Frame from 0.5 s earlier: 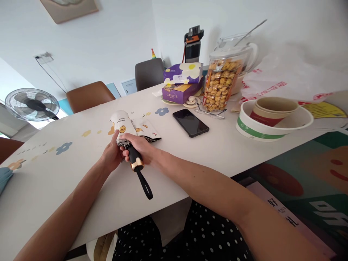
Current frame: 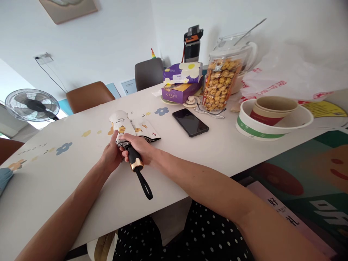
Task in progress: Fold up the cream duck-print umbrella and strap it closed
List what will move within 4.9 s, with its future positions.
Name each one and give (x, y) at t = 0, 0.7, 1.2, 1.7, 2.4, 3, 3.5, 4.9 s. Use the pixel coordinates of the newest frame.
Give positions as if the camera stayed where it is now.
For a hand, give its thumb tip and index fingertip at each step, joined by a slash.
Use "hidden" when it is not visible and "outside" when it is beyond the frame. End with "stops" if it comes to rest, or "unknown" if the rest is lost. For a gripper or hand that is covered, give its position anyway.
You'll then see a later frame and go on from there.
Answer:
cream duck-print umbrella: (126, 136) (124, 135) (121, 138) (116, 141) (114, 147) (125, 146) (125, 146) (122, 141)
left hand: (118, 131)/(120, 145) (107, 131)/(104, 127) (119, 128)/(121, 130) (115, 129)/(123, 127) (116, 133)/(122, 132) (125, 132)/(118, 124) (157, 133)/(158, 134) (90, 155)/(95, 149)
right hand: (117, 135)/(122, 143) (119, 136)/(120, 141) (116, 151)/(120, 151) (108, 143)/(112, 150) (108, 150)/(114, 151) (116, 153)/(120, 153) (123, 155)/(128, 152) (115, 145)/(122, 151)

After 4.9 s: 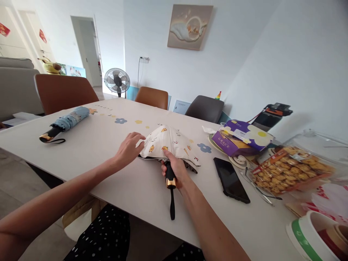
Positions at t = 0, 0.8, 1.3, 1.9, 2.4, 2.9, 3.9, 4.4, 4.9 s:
cream duck-print umbrella: (169, 150) (165, 147) (166, 147) (176, 146) (167, 153) (168, 153) (171, 149) (171, 147) (171, 146)
left hand: (143, 142)/(146, 140) (168, 130)/(171, 135) (168, 132)/(171, 141) (172, 138)/(171, 149) (188, 157)/(190, 152) (190, 155)/(192, 158) (145, 139)/(144, 143) (171, 143)/(170, 135) (177, 129)/(173, 130)
right hand: (164, 150)/(164, 157) (160, 150)/(158, 163) (162, 148)/(155, 160) (168, 146)/(169, 152) (163, 153)/(163, 155) (166, 153)/(166, 156) (168, 149)/(169, 156) (163, 152)/(166, 158) (163, 155)/(166, 157)

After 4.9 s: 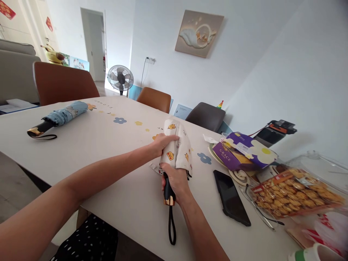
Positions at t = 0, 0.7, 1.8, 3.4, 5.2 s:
cream duck-print umbrella: (171, 154) (171, 159) (169, 161) (170, 158) (170, 161)
left hand: (180, 137)/(174, 137) (177, 143)/(172, 141) (200, 151)/(207, 151) (176, 147)/(168, 137) unknown

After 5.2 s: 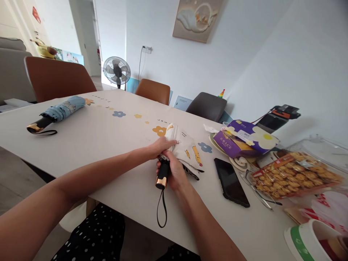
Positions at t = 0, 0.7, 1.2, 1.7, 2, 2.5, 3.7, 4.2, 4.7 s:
cream duck-print umbrella: (170, 150) (169, 150) (172, 152) (171, 148) (175, 147) (174, 147) (166, 147) stops

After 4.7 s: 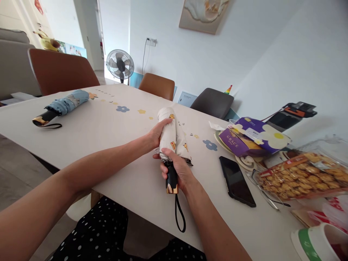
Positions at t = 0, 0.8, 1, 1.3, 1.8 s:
left hand: (173, 119)/(176, 128) (180, 133)/(177, 135) (180, 134)/(175, 137) (178, 137)/(175, 140) (188, 145)/(191, 138)

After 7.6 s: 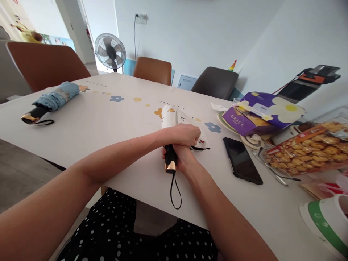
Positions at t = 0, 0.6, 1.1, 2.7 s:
left hand: (189, 142)/(190, 145) (189, 143)/(190, 146) (192, 142)/(189, 145) (199, 127)/(202, 129)

